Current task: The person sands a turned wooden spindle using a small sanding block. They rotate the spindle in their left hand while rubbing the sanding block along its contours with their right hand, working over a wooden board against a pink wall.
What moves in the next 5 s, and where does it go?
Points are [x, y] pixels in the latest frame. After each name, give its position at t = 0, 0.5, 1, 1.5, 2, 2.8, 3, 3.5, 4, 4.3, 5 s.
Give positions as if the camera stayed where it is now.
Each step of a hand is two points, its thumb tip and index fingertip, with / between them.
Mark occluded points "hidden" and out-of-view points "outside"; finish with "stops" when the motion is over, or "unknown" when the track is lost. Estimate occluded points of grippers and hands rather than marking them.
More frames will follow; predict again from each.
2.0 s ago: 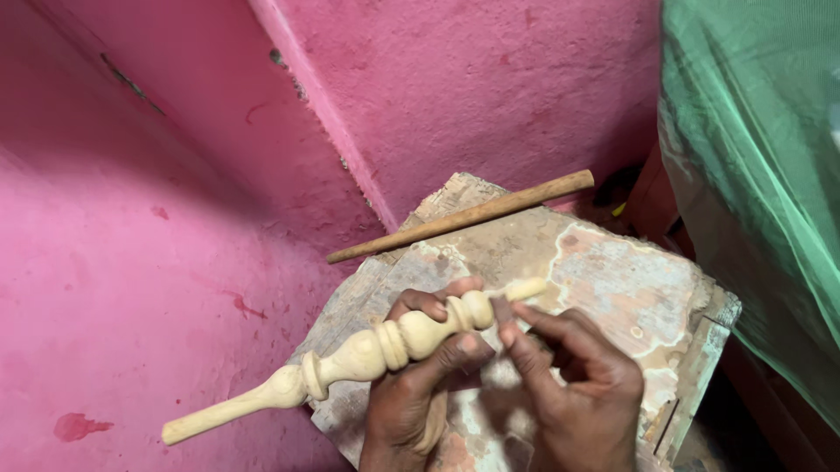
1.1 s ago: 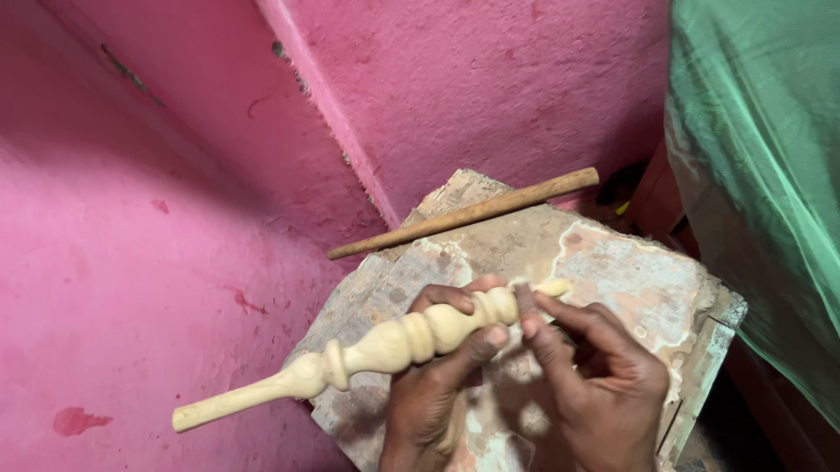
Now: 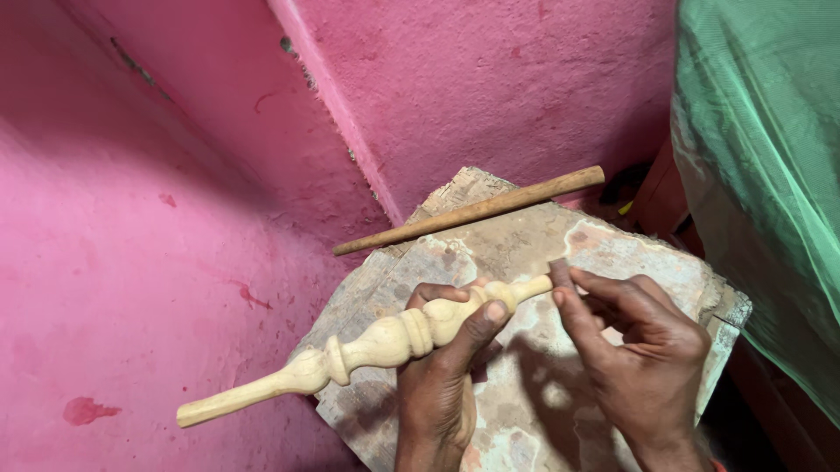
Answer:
pale turned wooden spindle: [394, 340] [388, 335] [386, 336] [398, 341] [400, 342] [397, 343] [396, 344] [388, 337] [384, 339] [381, 340] [376, 343]
small brown sanding block: [560, 275] [538, 285] [524, 296] [537, 297] [562, 276] [567, 273] [540, 289] [530, 300] [550, 287] [538, 292] [515, 308]
left hand: [493, 312]/[462, 301] [485, 307]/[463, 298] [477, 302]/[456, 298] [490, 308]/[463, 302] [498, 314]/[467, 303] [494, 313]/[462, 303] [494, 313]/[463, 302] [483, 301]/[455, 299] [478, 297]/[460, 305] [471, 291]/[459, 304] [464, 293]/[456, 303]
right hand: [556, 307]/[565, 280] [543, 311]/[551, 288] [538, 326]/[545, 297] [545, 316]/[555, 293] [556, 303]/[563, 284] [563, 308]/[569, 285] [551, 318]/[557, 295] [541, 320]/[545, 301] [543, 308]/[551, 294] [538, 321]/[546, 298] [527, 330]/[536, 303]

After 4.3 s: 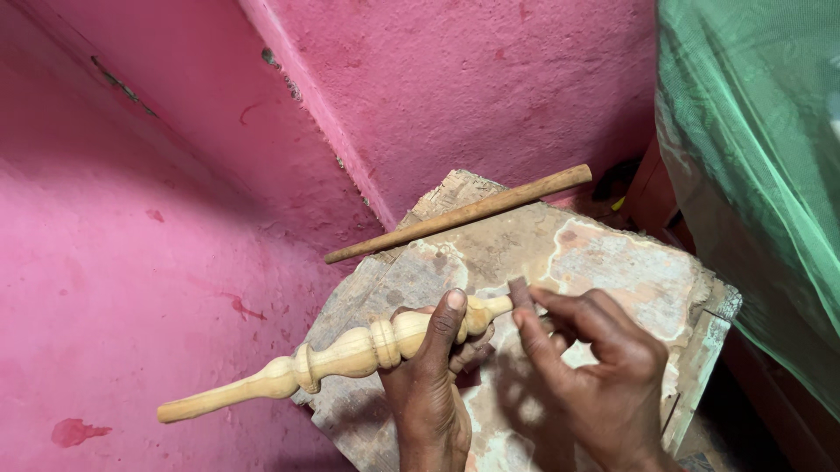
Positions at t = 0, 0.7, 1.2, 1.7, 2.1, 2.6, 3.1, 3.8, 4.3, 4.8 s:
pale turned wooden spindle: [365, 349] [360, 353] [364, 347] [378, 337] [377, 341] [374, 344] [375, 349] [368, 351] [373, 354] [373, 359]
small brown sanding block: [520, 294] [498, 311] [507, 304] [515, 301] [531, 287] [509, 302] [525, 296] [507, 302] [510, 301] [528, 287]
left hand: [454, 296]/[443, 309] [447, 298]/[440, 308] [449, 302]/[446, 304] [469, 313]/[447, 286] [464, 312]/[454, 286] [464, 307]/[458, 290] [461, 307]/[454, 298] [452, 300]/[456, 301] [460, 303]/[455, 305] [455, 307]/[456, 292]
right hand: [521, 323]/[528, 300] [510, 333]/[518, 305] [512, 323]/[516, 309] [522, 325]/[531, 296] [530, 314]/[535, 295] [521, 325]/[528, 303] [530, 314]/[536, 299] [511, 322]/[520, 307] [517, 328]/[504, 304] [532, 321]/[539, 295]

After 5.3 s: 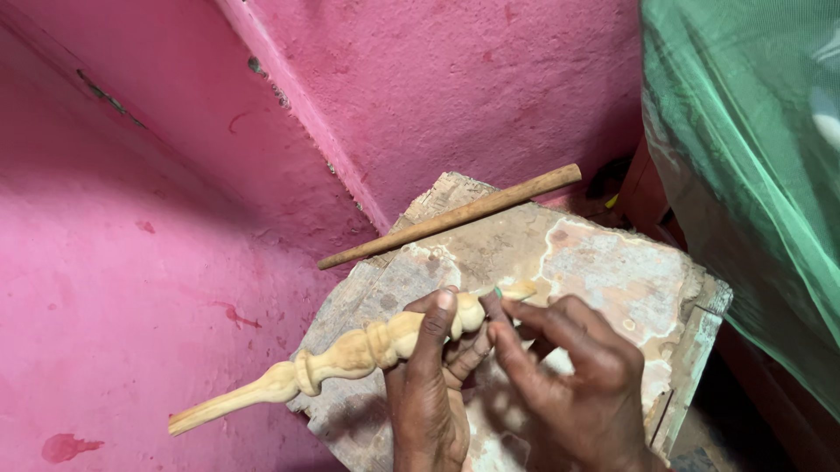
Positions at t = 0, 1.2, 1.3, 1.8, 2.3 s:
small brown sanding block: [493, 305] [495, 309] [520, 287] [490, 315] [491, 303]
right hand: [504, 326]/[513, 301] [507, 330]/[515, 300] [518, 315]/[522, 294] [491, 330]/[499, 296] [499, 334]/[502, 306]

